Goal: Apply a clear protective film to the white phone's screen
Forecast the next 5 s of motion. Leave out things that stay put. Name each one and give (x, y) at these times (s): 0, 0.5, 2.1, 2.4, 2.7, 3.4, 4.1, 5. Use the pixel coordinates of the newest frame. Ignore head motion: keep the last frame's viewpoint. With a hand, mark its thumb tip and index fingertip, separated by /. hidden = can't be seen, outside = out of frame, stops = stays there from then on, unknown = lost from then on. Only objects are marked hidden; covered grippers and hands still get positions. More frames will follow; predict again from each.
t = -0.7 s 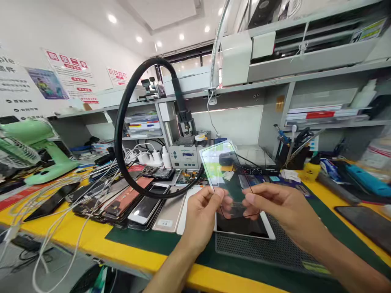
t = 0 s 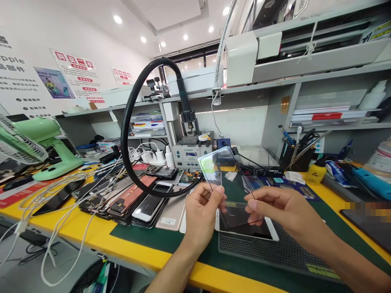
clear screen protector film: (228, 187) (227, 193) (272, 138) (255, 157) (261, 158) (275, 162) (267, 160) (254, 160)
left hand: (223, 187)/(221, 196) (214, 183)/(220, 195) (205, 176)/(202, 179) (192, 173)/(192, 177) (202, 182)/(201, 187) (216, 229)/(223, 207) (219, 231)/(223, 203) (242, 151)/(227, 141)
right hand: (248, 201)/(246, 207) (245, 202)/(244, 208) (283, 152)/(278, 152) (265, 154)/(263, 156) unknown

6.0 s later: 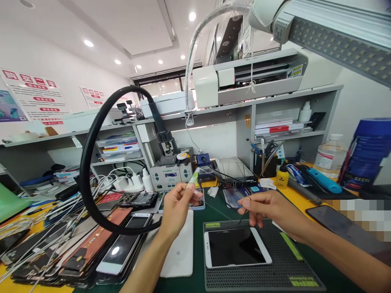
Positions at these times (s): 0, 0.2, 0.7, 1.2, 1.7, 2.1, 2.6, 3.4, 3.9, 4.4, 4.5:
clear screen protector film: (219, 195) (218, 195) (216, 198) (222, 196) (206, 201) (213, 195) (212, 196) (221, 207) (220, 208) (217, 207) (216, 208)
small white cleaning wipe: (278, 226) (278, 226) (278, 226) (278, 226) (285, 229) (270, 231) (251, 238) (244, 229) (218, 232) (211, 234) (211, 234)
left hand: (197, 184)/(197, 193) (194, 183)/(198, 196) (193, 195)/(199, 201) (196, 209)/(198, 204) (176, 187)/(190, 192) (198, 207)/(197, 199) (199, 207)/(198, 200) (208, 221)/(202, 198) (209, 225)/(204, 197) (206, 223)/(201, 194) (206, 223)/(200, 194)
right hand: (241, 201)/(238, 211) (242, 201)/(239, 211) (247, 207)/(236, 201) (253, 195)/(246, 187) (281, 225)/(283, 231) (271, 227)/(275, 235) (254, 248)/(247, 236) (249, 259)/(241, 231) (220, 260)/(217, 231) (204, 268)/(199, 236) (203, 267)/(199, 235)

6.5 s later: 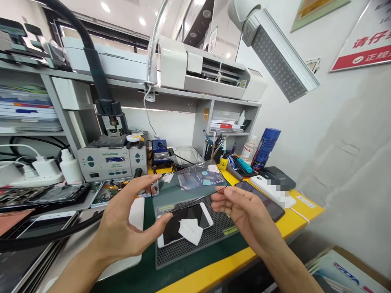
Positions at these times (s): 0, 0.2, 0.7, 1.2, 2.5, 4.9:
clear screen protector film: (186, 189) (189, 189) (191, 191) (191, 198) (184, 204) (181, 191)
left hand: (162, 207)/(159, 176) (163, 209)/(161, 178) (164, 211)/(164, 178) (164, 214)/(164, 182) (173, 218)/(174, 185) (169, 214)/(167, 181)
right hand: (225, 187)/(217, 189) (227, 189)/(219, 193) (229, 189)/(220, 198) (222, 193)/(218, 200) (216, 200)/(209, 206) unknown

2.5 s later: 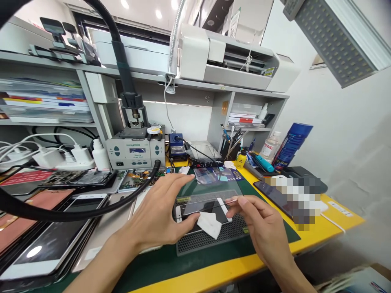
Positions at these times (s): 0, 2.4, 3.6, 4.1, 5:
clear screen protector film: (205, 198) (202, 184) (202, 184) (198, 182) (194, 176)
small white cleaning wipe: (210, 225) hidden (225, 218) (219, 200) (182, 206)
left hand: (194, 211)/(196, 178) (190, 206)/(188, 173) (187, 200)/(187, 171) (185, 197)/(183, 168) (180, 192)/(176, 163)

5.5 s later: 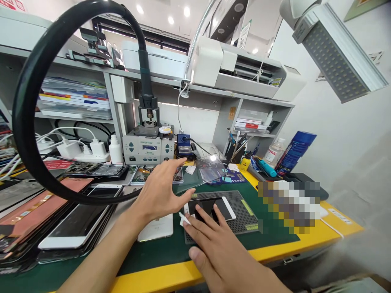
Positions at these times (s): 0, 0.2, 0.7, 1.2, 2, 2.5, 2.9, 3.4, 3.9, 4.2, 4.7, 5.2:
small white cleaning wipe: (184, 219) (185, 223) (216, 215) (229, 209) (211, 195) (200, 199) (190, 203) (220, 198) (222, 192) (214, 194) (203, 197) (191, 202)
right hand: (190, 250)/(179, 224) (188, 258)/(179, 229) (222, 247)/(211, 218) (237, 232)/(226, 209) (214, 214)/(207, 197) (184, 223)/(178, 202) (190, 228)/(187, 207) (223, 216)/(218, 200) (223, 205)/(219, 193) (214, 208)/(212, 195) (180, 217)/(178, 201) (183, 228)/(186, 206)

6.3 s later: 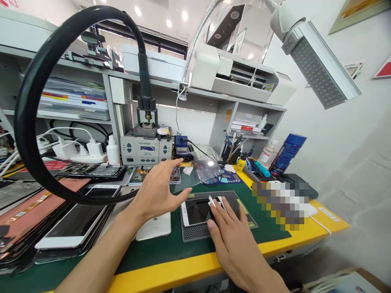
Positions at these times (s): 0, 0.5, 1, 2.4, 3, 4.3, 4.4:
small white cleaning wipe: (212, 201) (181, 209) (201, 205) (186, 210) (188, 214) (202, 217) (196, 219)
right hand: (207, 222)/(207, 204) (173, 233)/(175, 212) (200, 231)/(197, 210) (183, 235)/(183, 212) (182, 249)/(181, 221) (202, 251)/(196, 222) (195, 252)/(188, 225)

